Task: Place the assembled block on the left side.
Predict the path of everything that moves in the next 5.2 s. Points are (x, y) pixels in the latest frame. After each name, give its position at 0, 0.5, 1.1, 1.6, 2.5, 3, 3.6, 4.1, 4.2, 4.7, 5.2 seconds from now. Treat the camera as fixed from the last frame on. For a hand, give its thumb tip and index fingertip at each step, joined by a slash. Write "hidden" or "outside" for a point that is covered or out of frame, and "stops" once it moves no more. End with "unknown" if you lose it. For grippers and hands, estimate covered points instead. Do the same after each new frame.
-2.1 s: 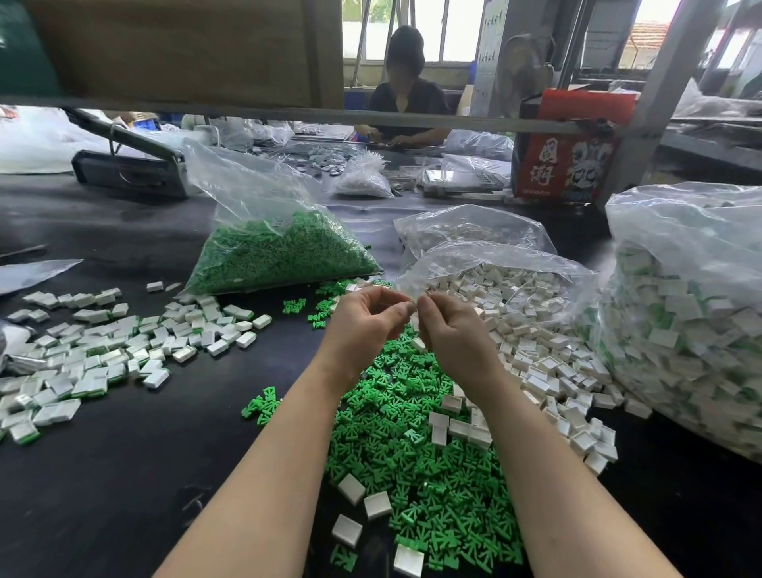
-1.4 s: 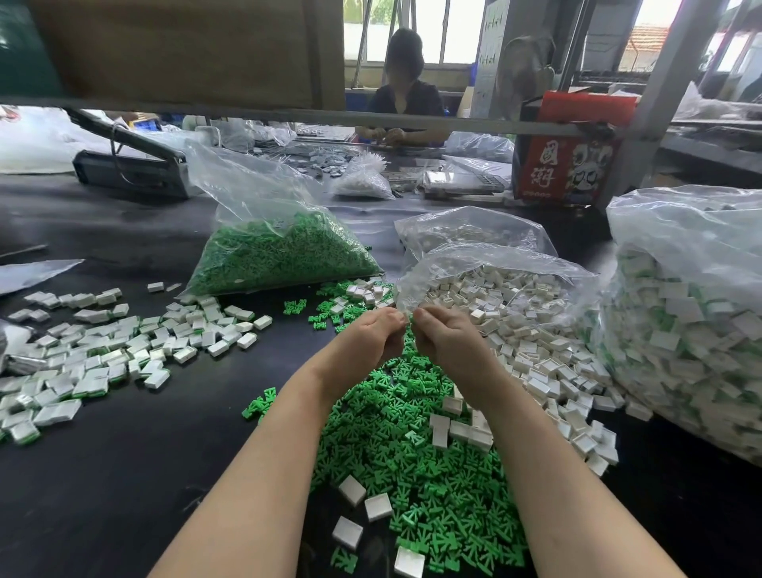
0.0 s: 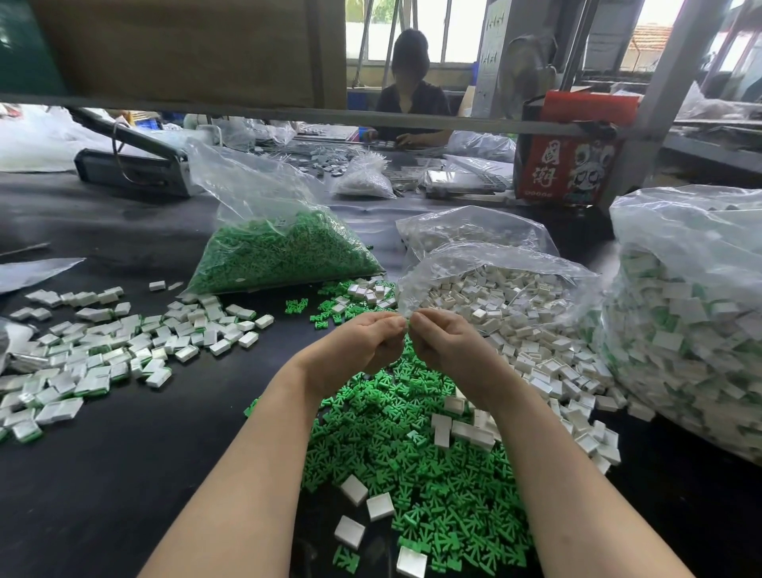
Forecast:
left hand: (405, 321)/(388, 341) (395, 310)/(390, 333) (414, 307)/(419, 327) (414, 308)/(423, 330) (403, 313)/(414, 329) (406, 322)/(412, 342) (406, 336)/(415, 353) (409, 338)/(415, 356) (408, 337)/(414, 354) (407, 337)/(415, 352) (403, 329)/(409, 346)
right hand: (408, 318)/(415, 339) (417, 290)/(423, 328) (420, 284)/(427, 329) (421, 290)/(424, 337) (412, 313)/(404, 335) (402, 328)/(411, 348) (401, 342)/(413, 360) (403, 343)/(414, 359) (403, 343)/(415, 359) (404, 344)/(414, 360) (412, 329)/(405, 346)

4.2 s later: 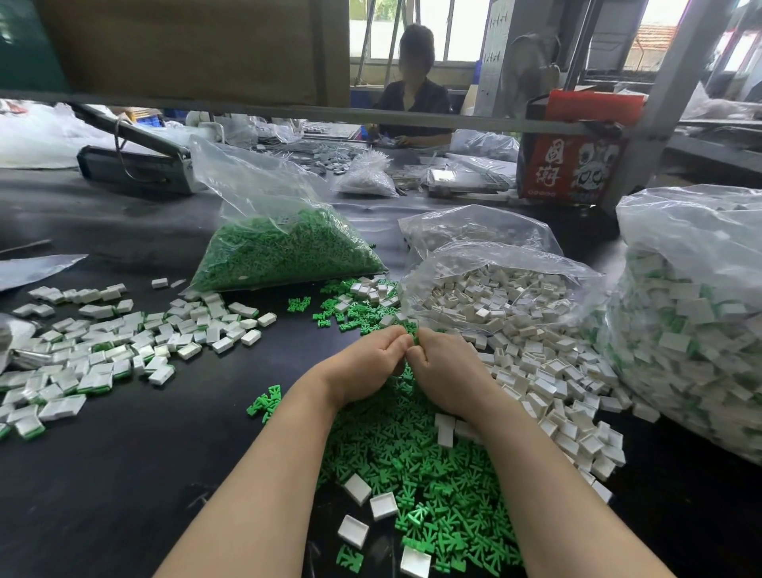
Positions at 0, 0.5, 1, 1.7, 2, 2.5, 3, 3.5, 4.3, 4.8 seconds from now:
left hand: (411, 336)/(418, 353) (410, 336)/(419, 352) (407, 328)/(413, 345) (408, 327)/(415, 334) (405, 326)/(411, 334) (407, 329)/(411, 340) (408, 332)/(415, 350) (410, 335)/(406, 357) (411, 332)/(410, 352) (411, 314)/(421, 328)
right hand: (407, 342)/(418, 358) (407, 343)/(417, 359) (416, 328)/(409, 345) (405, 333)/(409, 347) (406, 333)/(409, 348) (410, 321)/(408, 349) (402, 343)/(412, 353) (408, 345)/(413, 352) (409, 345)/(413, 352) (418, 320)/(416, 317)

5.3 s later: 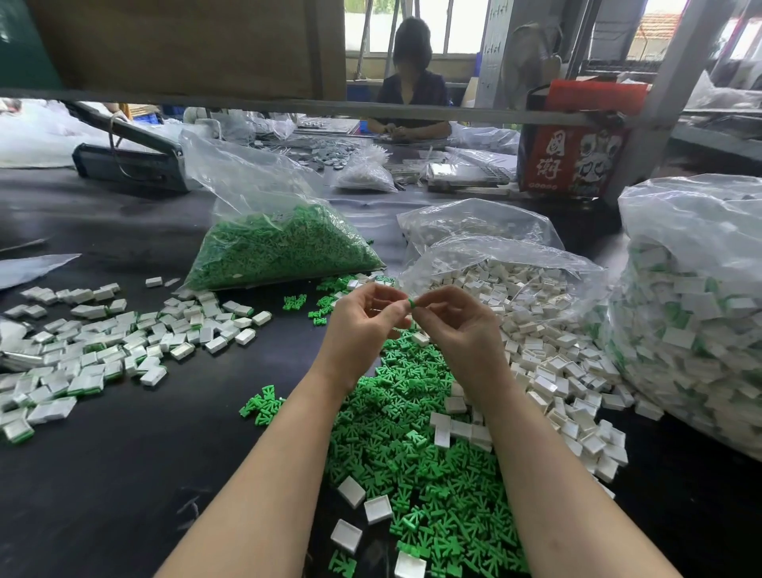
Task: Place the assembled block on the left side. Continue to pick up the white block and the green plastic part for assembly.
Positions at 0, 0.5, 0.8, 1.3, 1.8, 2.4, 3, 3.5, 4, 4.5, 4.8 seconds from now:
white plastic block: (407, 304) (410, 301) (399, 308) hidden hidden (422, 294) hidden hidden hidden hidden hidden
left hand: (405, 303)/(407, 301) (408, 310)/(412, 298) (407, 315)/(414, 306) (410, 314)/(415, 300) (412, 315)/(417, 305) (416, 306)/(415, 284) (238, 313)/(236, 298) (295, 304)/(287, 287) (390, 344)/(395, 333) (392, 329)/(396, 325) (411, 314)/(409, 331)
right hand: (412, 312)/(415, 308) (406, 310)/(402, 314) (409, 308)/(392, 319) (408, 305)/(390, 311) (411, 305)/(392, 311) (435, 283)/(407, 324) (417, 318)/(421, 318) (482, 350)/(488, 329) (454, 325)/(441, 313) (421, 339)/(424, 331) (395, 327)/(401, 301)

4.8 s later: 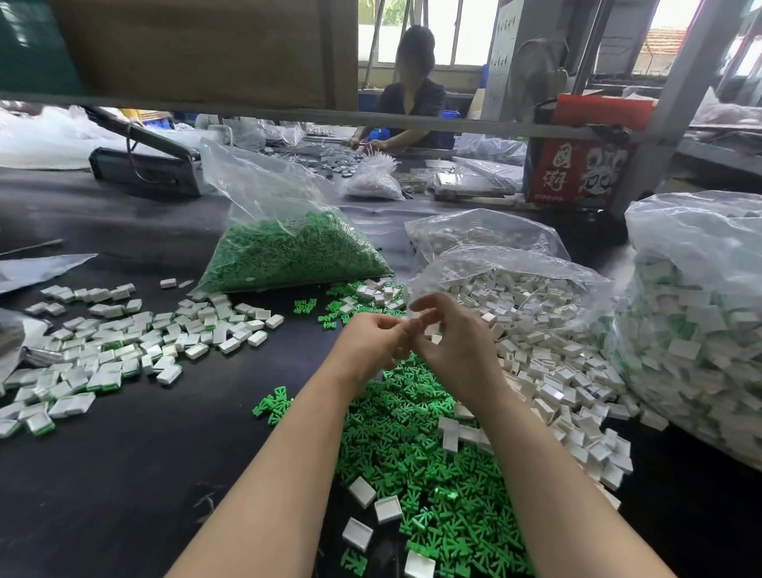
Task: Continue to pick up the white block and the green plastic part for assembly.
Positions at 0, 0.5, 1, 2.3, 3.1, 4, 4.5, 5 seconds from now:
white plastic block: (413, 315) (397, 316) (399, 316) (403, 311) (407, 310) (408, 313) (410, 318) hidden
green plastic clip: hidden hidden hidden (418, 305) (418, 304) (415, 316) (415, 324) hidden
left hand: (421, 320)/(418, 336) (401, 329)/(400, 315) (409, 323)/(405, 310) (408, 322)/(404, 306) (415, 317)/(410, 310) (409, 316)/(408, 310) (406, 318)/(407, 341) (414, 319)/(417, 341)
right hand: (405, 332)/(411, 307) (398, 363)/(400, 347) (406, 351)/(410, 346) (421, 309)/(424, 305) (424, 306)/(425, 304) (421, 313)/(416, 331) (422, 318)/(422, 341) (426, 312)/(419, 337)

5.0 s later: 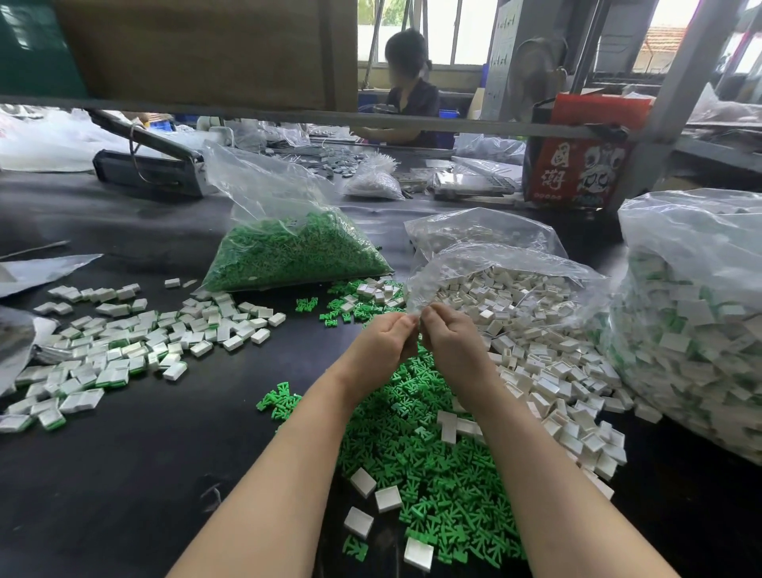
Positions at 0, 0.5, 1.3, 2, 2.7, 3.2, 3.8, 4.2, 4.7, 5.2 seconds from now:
white plastic block: hidden hidden hidden hidden (416, 317) (415, 316) (414, 314) (419, 302) stops
left hand: (413, 316)/(416, 337) (417, 314)/(438, 334) (414, 323)/(429, 325) (407, 321)/(424, 324) (411, 320)/(428, 329) (417, 324)/(431, 325) (405, 303)/(423, 303) (415, 304)/(422, 277) (418, 302)/(422, 293) (417, 305)/(424, 295)
right hand: (424, 309)/(418, 333) (424, 312)/(423, 333) (421, 323)/(416, 332) (417, 318)/(414, 330) (418, 323)/(411, 329) (420, 330)/(412, 340) (430, 314)/(410, 307) (426, 299)/(402, 319) (428, 303)/(420, 306) (423, 309)/(423, 310)

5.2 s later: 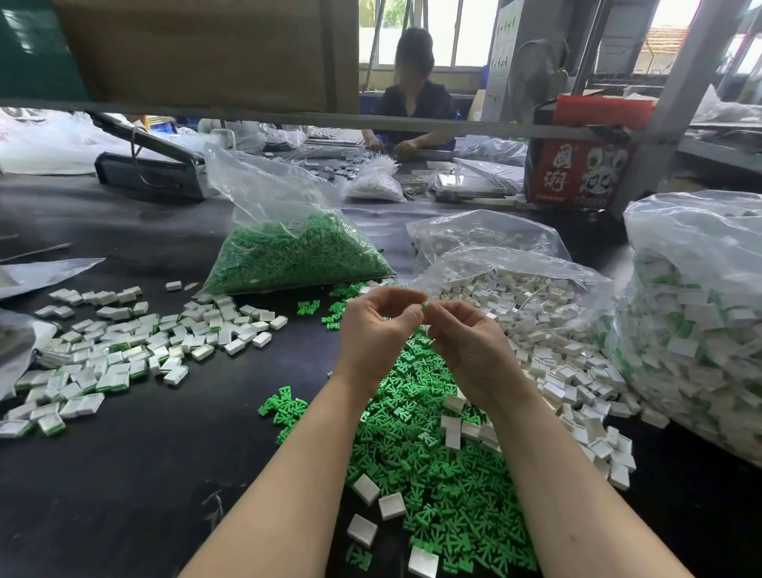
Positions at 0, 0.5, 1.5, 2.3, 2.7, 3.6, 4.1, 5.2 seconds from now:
white plastic block: (424, 305) (399, 312) hidden hidden hidden (433, 309) (385, 297) hidden
green plastic clip: (426, 304) hidden hidden hidden hidden (435, 306) (388, 298) hidden
left hand: (421, 308)/(427, 299) (417, 315)/(419, 308) (417, 313)/(414, 308) (416, 320)/(416, 313) (415, 322)/(415, 315) (434, 318)/(433, 307) (384, 303)/(373, 296) (314, 303)/(319, 296)
right hand: (427, 313)/(426, 313) (417, 309)/(400, 325) (415, 306)/(402, 340) (412, 311)/(386, 312) (414, 317)/(393, 323) (447, 292)/(423, 339) (456, 289)/(427, 330) (499, 349)/(508, 343)

